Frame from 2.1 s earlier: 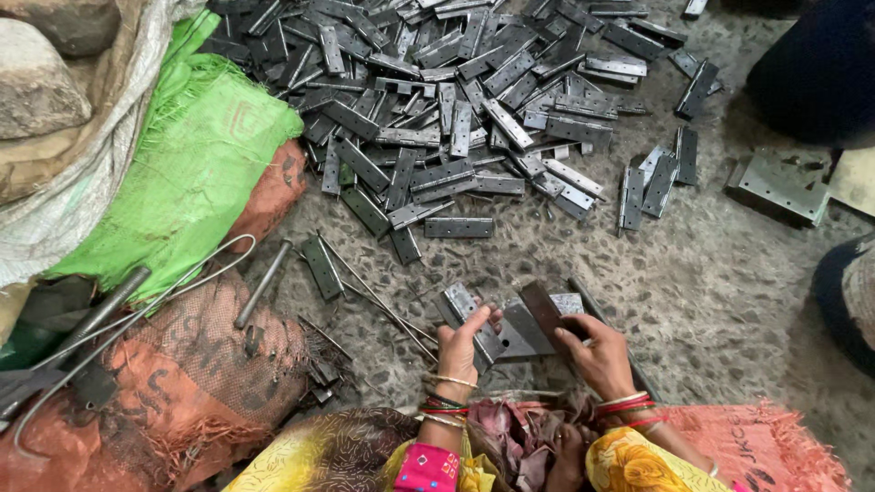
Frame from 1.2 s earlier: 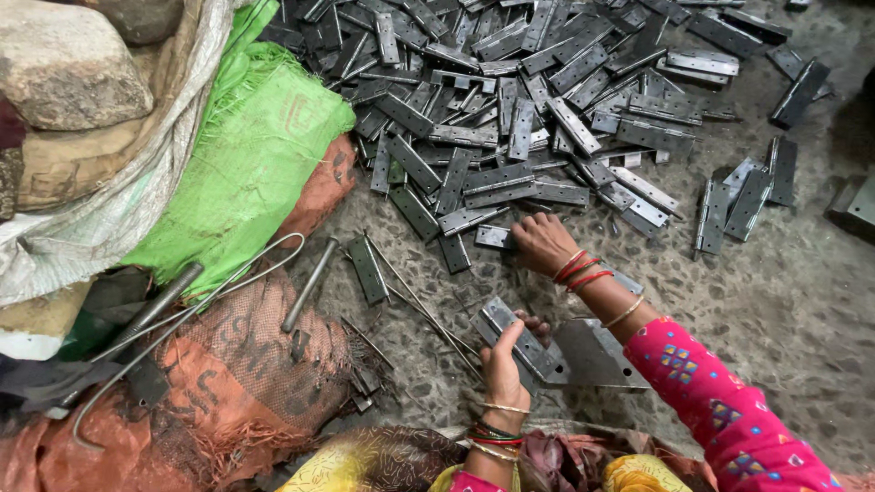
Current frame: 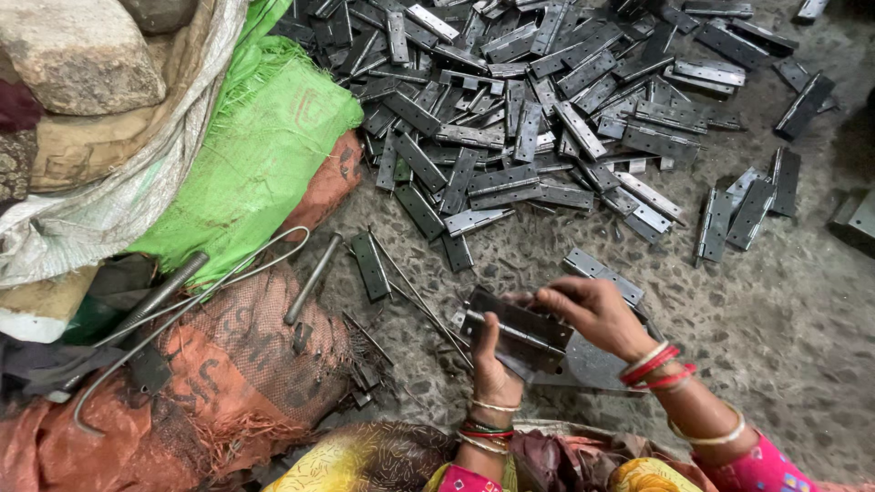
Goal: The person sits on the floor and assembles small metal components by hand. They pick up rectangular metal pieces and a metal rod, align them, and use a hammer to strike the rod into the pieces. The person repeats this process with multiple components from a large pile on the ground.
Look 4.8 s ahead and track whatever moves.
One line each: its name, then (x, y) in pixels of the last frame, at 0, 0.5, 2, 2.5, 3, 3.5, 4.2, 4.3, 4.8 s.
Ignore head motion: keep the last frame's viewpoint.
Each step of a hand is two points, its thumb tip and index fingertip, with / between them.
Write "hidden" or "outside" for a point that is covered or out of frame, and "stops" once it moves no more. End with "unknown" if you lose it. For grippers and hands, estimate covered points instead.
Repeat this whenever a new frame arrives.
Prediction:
stack of metal hinges: (509, 335) (505, 337) (505, 343) (493, 350) (507, 347) (519, 344) (530, 341) (519, 348) (550, 397)
dark steel hinge: (562, 197) (542, 209) (606, 332) (634, 347) outside hidden hidden hidden hidden
long wire hook: (421, 303) (421, 303) (421, 303) (421, 303) hidden hidden (404, 302) (394, 299) (396, 311)
left hand: (492, 316)/(508, 301) (506, 318)/(505, 302) (512, 325)/(515, 317) (491, 328)/(499, 321) (470, 325)/(478, 320) (524, 325)/(532, 323) (542, 348)/(550, 352) stops
right hand: (549, 298)/(546, 295) (550, 238)/(566, 222) (613, 340)/(585, 347) (621, 352)/(596, 362) outside (867, 403)/(841, 390) (447, 348)/(452, 332) (436, 358)/(447, 352) (441, 327)/(435, 306)

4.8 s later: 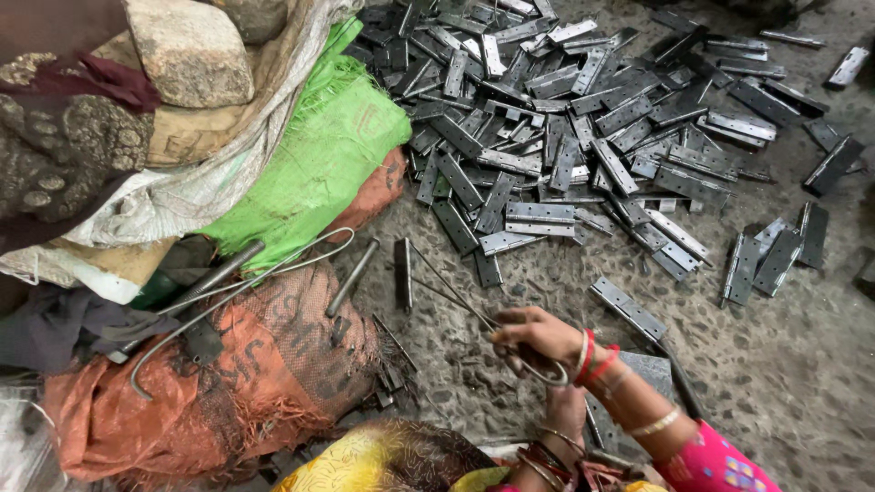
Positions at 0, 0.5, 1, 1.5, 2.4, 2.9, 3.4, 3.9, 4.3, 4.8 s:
stack of metal hinges: (588, 417) (573, 373) (551, 363) (532, 359) (535, 349) (538, 350) (545, 351) (543, 346) (536, 345) (550, 347)
long wire hook: (472, 309) (529, 131) (458, 112) (534, 236) (604, 124) (754, 266) outside stops
dark steel hinge: hidden hidden hidden hidden hidden (663, 317) (685, 323) (774, 306) (658, 352) (760, 326)
left hand: (586, 374)/(587, 375) (577, 349)/(580, 350) (553, 346)/(556, 346) (527, 339)/(528, 340) (531, 330)/(531, 322) (537, 328)/(538, 317) (549, 331)/(550, 321) (546, 329)/(548, 317) (539, 329)/(538, 318) (560, 330)/(560, 322)
right hand: (497, 333)/(488, 315) (574, 211)/(563, 164) (487, 164)/(475, 146) (619, 344)/(583, 300) (630, 223)/(621, 180) (728, 380)/(728, 330) (670, 336)/(704, 331) (763, 331)/(783, 310) (675, 404)/(676, 365) (739, 369)/(741, 353)

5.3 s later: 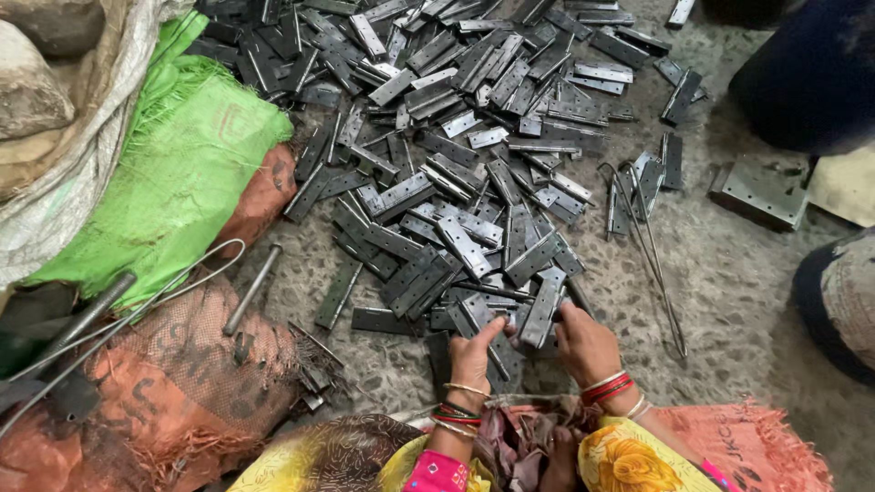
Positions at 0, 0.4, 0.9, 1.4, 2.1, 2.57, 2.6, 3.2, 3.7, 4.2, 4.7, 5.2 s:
stack of metal hinges: (483, 336) (483, 334) (464, 340) (435, 321) (401, 332) (411, 329) (411, 330) (384, 320) (388, 323) (387, 321) (394, 325) (396, 316)
dark steel hinge: (541, 307) (545, 299) (558, 327) hidden hidden hidden hidden hidden hidden hidden hidden hidden
dark steel hinge: (440, 361) (440, 361) (440, 361) (440, 361) (440, 361) (440, 361) (440, 361) (445, 358) (458, 348) (466, 333) (456, 330) (469, 260)
left hand: (501, 321)/(501, 317) (498, 320)/(497, 314) (476, 323)/(483, 321) (429, 298)/(440, 296) (393, 311)/(403, 305) (405, 309)/(408, 300) (405, 308)/(409, 299) (379, 302)/(387, 291) (385, 304)/(379, 293) (385, 304)/(379, 290) (388, 306)/(386, 293) (392, 299)/(390, 284)
right hand: (559, 327)/(564, 315) (541, 304)/(572, 285) (555, 322)/(574, 300) outside (502, 334)/(493, 313) (491, 312)/(499, 309) (493, 307)/(503, 308) (448, 377)/(471, 364) (437, 378)/(459, 360) (500, 323)/(496, 319) (465, 328)/(444, 311) (496, 272)/(494, 261)

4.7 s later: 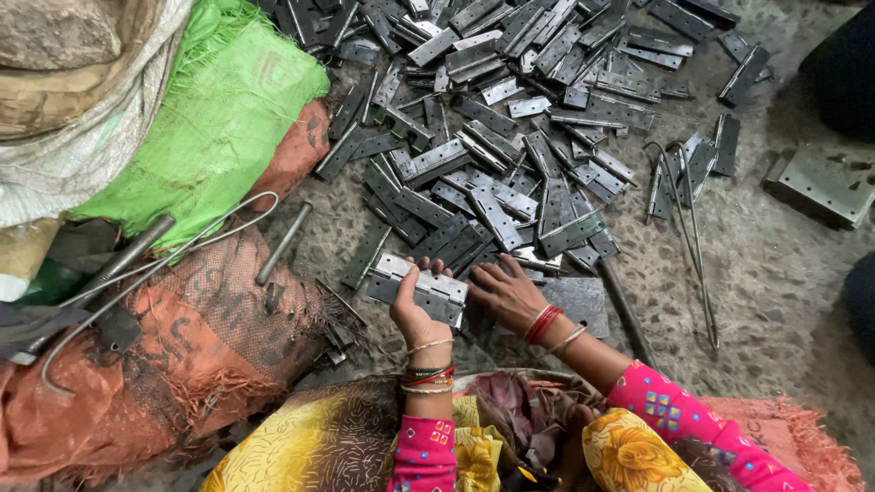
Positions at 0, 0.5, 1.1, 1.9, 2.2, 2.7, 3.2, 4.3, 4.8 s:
stack of metal hinges: (417, 290) (421, 280) (445, 288) (463, 286) (463, 289) (471, 289) (466, 296) (472, 293) (478, 296)
dark steel hinge: (481, 298) (503, 228) (448, 282) hidden hidden hidden hidden hidden hidden
greenish steel hinge: (570, 234) (570, 234) (570, 234) (566, 235) (559, 236) (591, 227) (565, 305) (601, 302) (607, 282)
left hand: (412, 270)/(411, 258) (418, 262)/(417, 248) (441, 268)/(442, 255) (461, 273)/(479, 262) (468, 277)/(475, 264) (475, 274)/(488, 268) (465, 276)/(477, 270) (467, 277)/(483, 271) (475, 280)/(488, 277)
right hand: (487, 300)/(467, 280) (523, 246)/(523, 234) (503, 294)/(500, 277) (589, 223)/(580, 200) (583, 254)/(580, 232) (614, 232)/(606, 222) (581, 309)/(585, 305) (616, 327)/(621, 319) (631, 322)/(630, 298)

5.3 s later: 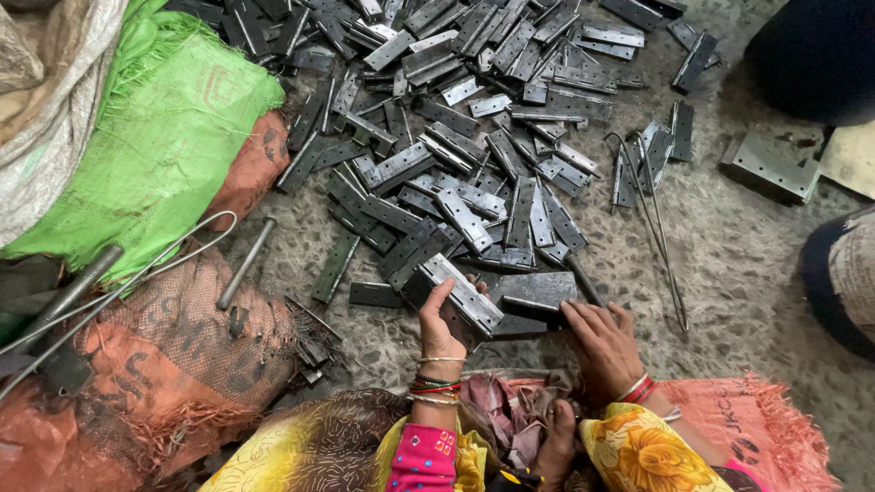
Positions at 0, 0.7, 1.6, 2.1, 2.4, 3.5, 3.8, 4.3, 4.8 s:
stack of metal hinges: (453, 298) (453, 299) (449, 304) (476, 297) (493, 298) (505, 315) (514, 313) (542, 302) (545, 302)
greenish steel hinge: (533, 313) (530, 317) (551, 314) (527, 278) (499, 293) hidden hidden hidden hidden
thick metal striking rod: (585, 284) (585, 284) (585, 284) (585, 284) (585, 284) (585, 284) (597, 287) (608, 295) (825, 348)
left hand: (448, 282)/(462, 276) (449, 282)/(465, 277) (440, 281)/(456, 276) (472, 282)/(482, 280) (502, 296)/(498, 286) (512, 304)/(509, 294) (526, 302)/(517, 294) (560, 307)/(537, 277) (560, 309)/(539, 279)
right hand: (573, 341)/(568, 308) (556, 333)/(560, 304) (575, 351)/(562, 314) (559, 294)/(550, 287) (520, 309)/(530, 295) (531, 322)/(545, 299) (561, 309)/(578, 302) (613, 324)/(629, 328) (725, 364)/(719, 328)

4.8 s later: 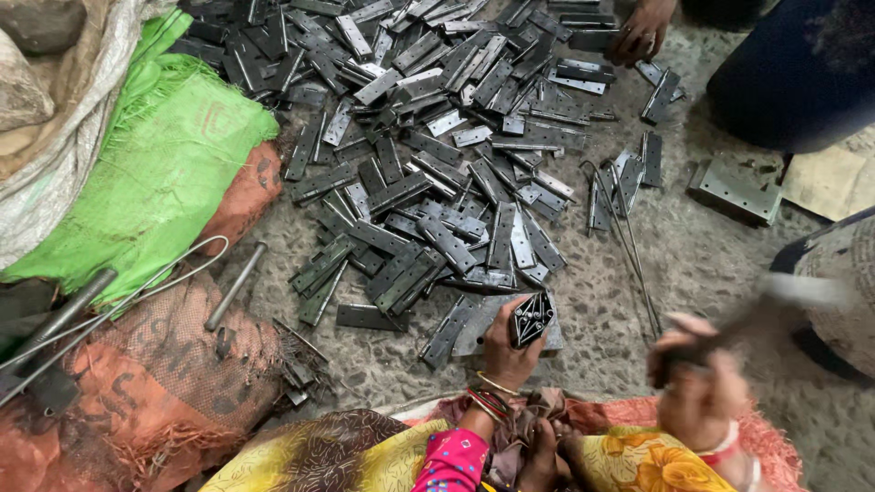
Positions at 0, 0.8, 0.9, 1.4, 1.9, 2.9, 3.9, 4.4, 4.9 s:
thick metal striking rod: (731, 328) (607, 291) (644, 318) (574, 324) (542, 305) (588, 332) stops
dark steel hinge: (447, 331) (447, 331) (447, 331) (447, 331) (447, 331) (447, 331) (440, 301) (482, 308) (507, 324)
left hand: (545, 326)/(525, 297) (541, 328)/(524, 298) (541, 326)/(524, 297) (540, 327)/(521, 302) (539, 325)/(522, 296) (491, 309)/(520, 304) (466, 321)/(442, 307) (490, 302)/(476, 294) (469, 296)/(460, 284)
right hand: (695, 370)/(688, 337) (635, 361)/(630, 333) (643, 379)/(637, 344) (606, 370)/(605, 339) (585, 345)/(588, 324) (553, 363)/(526, 341) (516, 344)/(512, 334) (499, 332)/(511, 300) (522, 354)/(531, 309)

